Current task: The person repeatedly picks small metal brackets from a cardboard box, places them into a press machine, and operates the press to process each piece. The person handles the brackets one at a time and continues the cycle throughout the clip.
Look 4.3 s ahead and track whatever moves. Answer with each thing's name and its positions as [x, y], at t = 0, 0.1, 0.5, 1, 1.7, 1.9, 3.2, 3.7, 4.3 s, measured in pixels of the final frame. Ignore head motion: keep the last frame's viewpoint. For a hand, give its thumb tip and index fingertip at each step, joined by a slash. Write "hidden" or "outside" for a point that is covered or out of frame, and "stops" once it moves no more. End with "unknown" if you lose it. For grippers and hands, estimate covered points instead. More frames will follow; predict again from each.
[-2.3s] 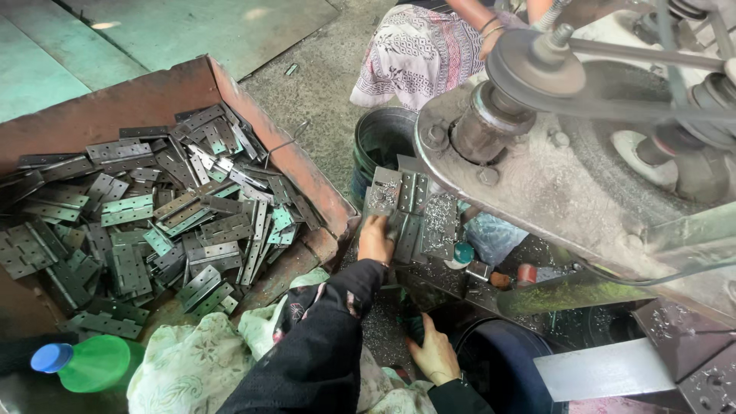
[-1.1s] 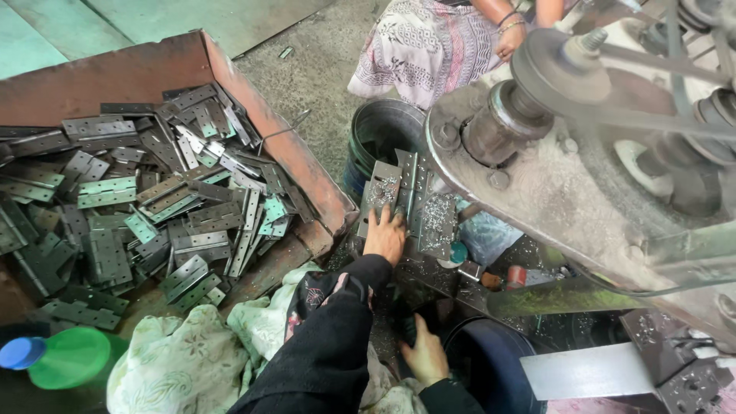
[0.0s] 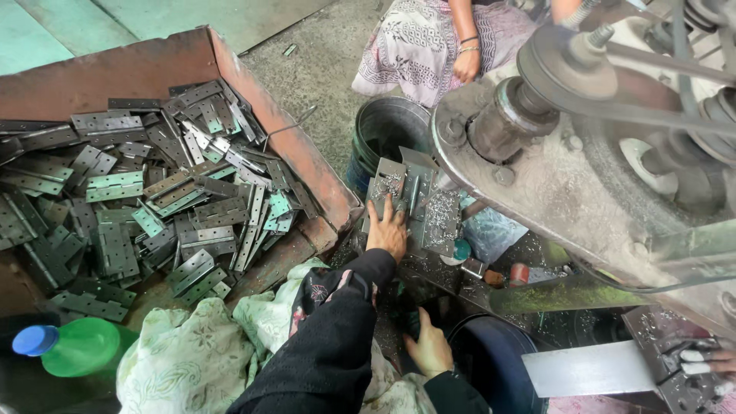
dark metal hinge: [412, 198] [414, 194] [411, 190] [410, 193] [405, 229] [402, 235] [411, 213] [414, 208] [416, 197]
press lever with green wrapped handle: [409, 320] [405, 324] [406, 320] [401, 324] [404, 310] [408, 303] [399, 320] [401, 324] [404, 326]
left hand: [407, 233]/[403, 219] [407, 233]/[403, 219] [406, 228]/[401, 216] [404, 228]/[398, 219] [397, 258]/[397, 246] [395, 251]/[401, 237] [405, 247]/[402, 236] [408, 234]/[405, 222] [409, 231]/[404, 220]
right hand: [407, 338]/[423, 307] [400, 341]/[417, 310] [402, 342]/[418, 312] [397, 341]/[413, 312] [402, 331]/[421, 305] [411, 311]/[423, 292] [394, 347]/[415, 315] stops

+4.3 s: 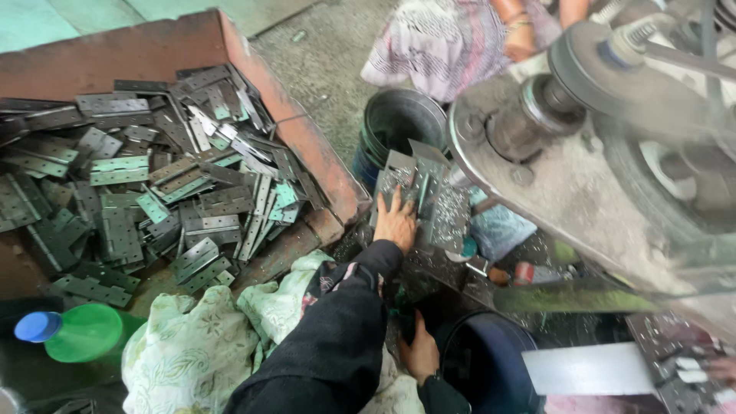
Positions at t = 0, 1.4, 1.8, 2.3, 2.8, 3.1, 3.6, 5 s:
dark metal hinge: [422, 192] [411, 182] [431, 180] stops
dark metal hinge: hidden hidden hidden hidden hidden hidden [265, 189] [433, 213]
press lever with green wrapped handle: [405, 320] [411, 305] [425, 303] [424, 310] [413, 303] stops
left hand: [414, 226]/[410, 215] [399, 213]/[397, 190] [271, 239]/[270, 230] [262, 239]/[258, 222] [257, 236]/[252, 219] [255, 221]/[254, 213] [268, 197]/[273, 181] [426, 232]/[436, 223]
right hand: [397, 341]/[417, 311] [407, 327]/[426, 300] [419, 321]/[434, 294] [419, 328]/[436, 300] [408, 323]/[426, 296] stops

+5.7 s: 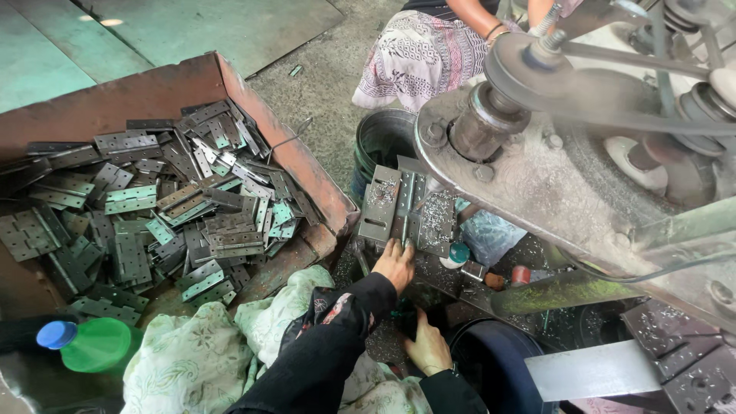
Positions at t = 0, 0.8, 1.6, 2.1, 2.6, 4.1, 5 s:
dark metal hinge: [405, 232] [403, 221] [403, 205] [408, 196] [399, 230] [409, 236] [401, 215]
press lever with green wrapped handle: [406, 316] [399, 331] [397, 331] [397, 333] [399, 316] [414, 333] [396, 319]
left hand: [409, 268]/[406, 255] [399, 244]/[397, 233] [400, 241]/[397, 223] [405, 233]/[401, 220] [395, 255]/[391, 247] [386, 239]/[385, 220] [399, 246]/[398, 236]
right hand: [406, 339]/[422, 305] [400, 347]/[415, 314] [398, 352]/[411, 317] [395, 351]/[413, 320] [402, 336]/[418, 307] [423, 261]/[427, 250] [396, 349]/[414, 318]

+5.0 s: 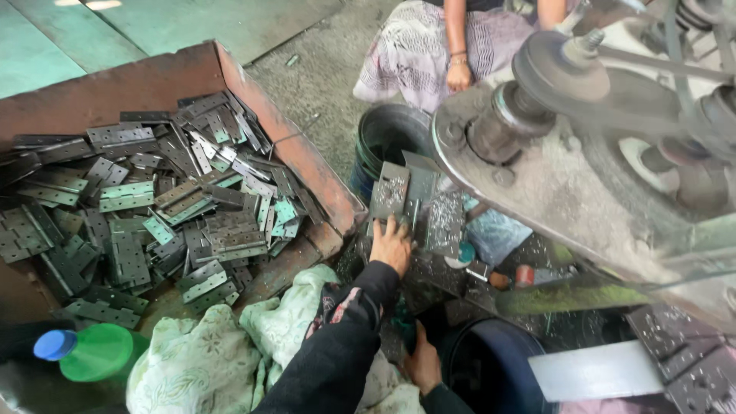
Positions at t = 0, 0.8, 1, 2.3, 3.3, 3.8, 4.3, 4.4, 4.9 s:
dark metal hinge: [413, 220] [418, 214] [419, 206] [423, 200] [423, 200] [420, 195] [415, 181] [422, 182] [419, 176]
dark metal hinge: hidden hidden hidden [260, 237] [415, 234] [412, 233] [409, 220] [415, 220] [416, 211]
press lever with green wrapped handle: [405, 324] [403, 344] [409, 334] [426, 326] [417, 325] [404, 338] stops
left hand: [411, 252]/[409, 241] [415, 253]/[409, 237] [415, 251]/[408, 237] [264, 245]/[262, 232] [420, 262]/[416, 248] [411, 259]/[404, 248] [409, 251]/[404, 239] stops
right hand: [404, 355]/[422, 323] [402, 357]/[422, 328] [409, 352]/[426, 325] [423, 345]/[437, 316] [415, 347]/[432, 316] [402, 368]/[420, 334] [401, 355]/[418, 323] [401, 349]/[419, 319] [406, 354]/[424, 326]

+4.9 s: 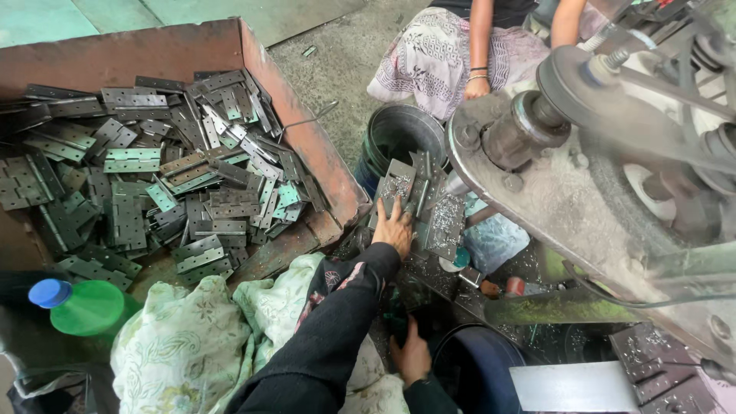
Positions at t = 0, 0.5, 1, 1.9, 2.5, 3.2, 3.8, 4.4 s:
dark metal hinge: [421, 199] [426, 190] [426, 189] [410, 234] [418, 240] [416, 226] [418, 220] [421, 217]
press lever with green wrapped handle: [397, 321] [395, 323] [408, 312] [408, 304] [428, 336] [411, 326] [398, 319] [396, 320]
left hand: [408, 236]/[406, 223] [419, 223]/[414, 212] [410, 241]/[406, 233] [400, 261]/[397, 249] [404, 248]/[414, 235] [397, 244]/[404, 223] [410, 243]/[405, 236] [414, 244]/[410, 237]
right hand: [395, 338]/[416, 313] [393, 341]/[414, 313] [405, 330]/[423, 304] [404, 322]/[423, 295] [432, 286]/[448, 266] [412, 255]/[418, 232] [394, 337]/[415, 307] [391, 335]/[411, 310]

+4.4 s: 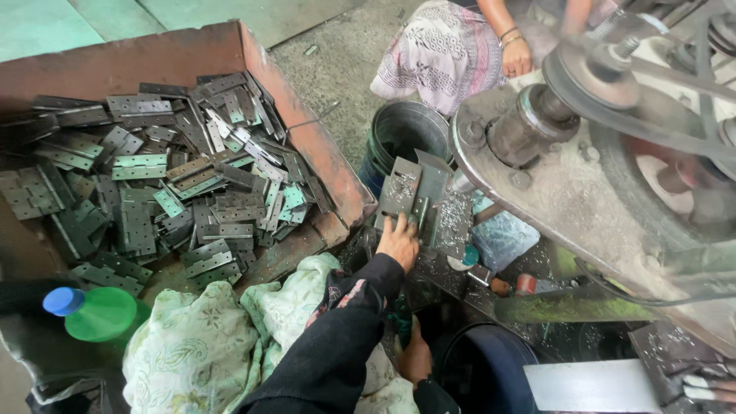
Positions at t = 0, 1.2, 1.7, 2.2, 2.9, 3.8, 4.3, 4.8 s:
dark metal hinge: [423, 217] [428, 194] [431, 187] [431, 185] [431, 185] [431, 185] [425, 175] [426, 171]
dark metal hinge: hidden hidden hidden [247, 207] [264, 191] [418, 221] [416, 213] [416, 209]
press lever with green wrapped handle: [401, 321] [409, 320] [409, 315] [425, 307] [421, 311] [416, 308] [399, 314] [399, 318]
left hand: [417, 244]/[412, 237] [420, 231]/[415, 221] [424, 220]/[415, 213] [265, 224]/[265, 223] [264, 215]/[274, 191] [417, 248]/[413, 235] [414, 238]/[410, 228] [414, 232]/[410, 226]
right hand: [396, 337]/[416, 311] [407, 329]/[427, 300] [405, 330]/[426, 303] [419, 325]/[434, 299] [416, 329]/[431, 302] [412, 326]/[430, 297] [396, 333]/[415, 307] [399, 345]/[416, 310]

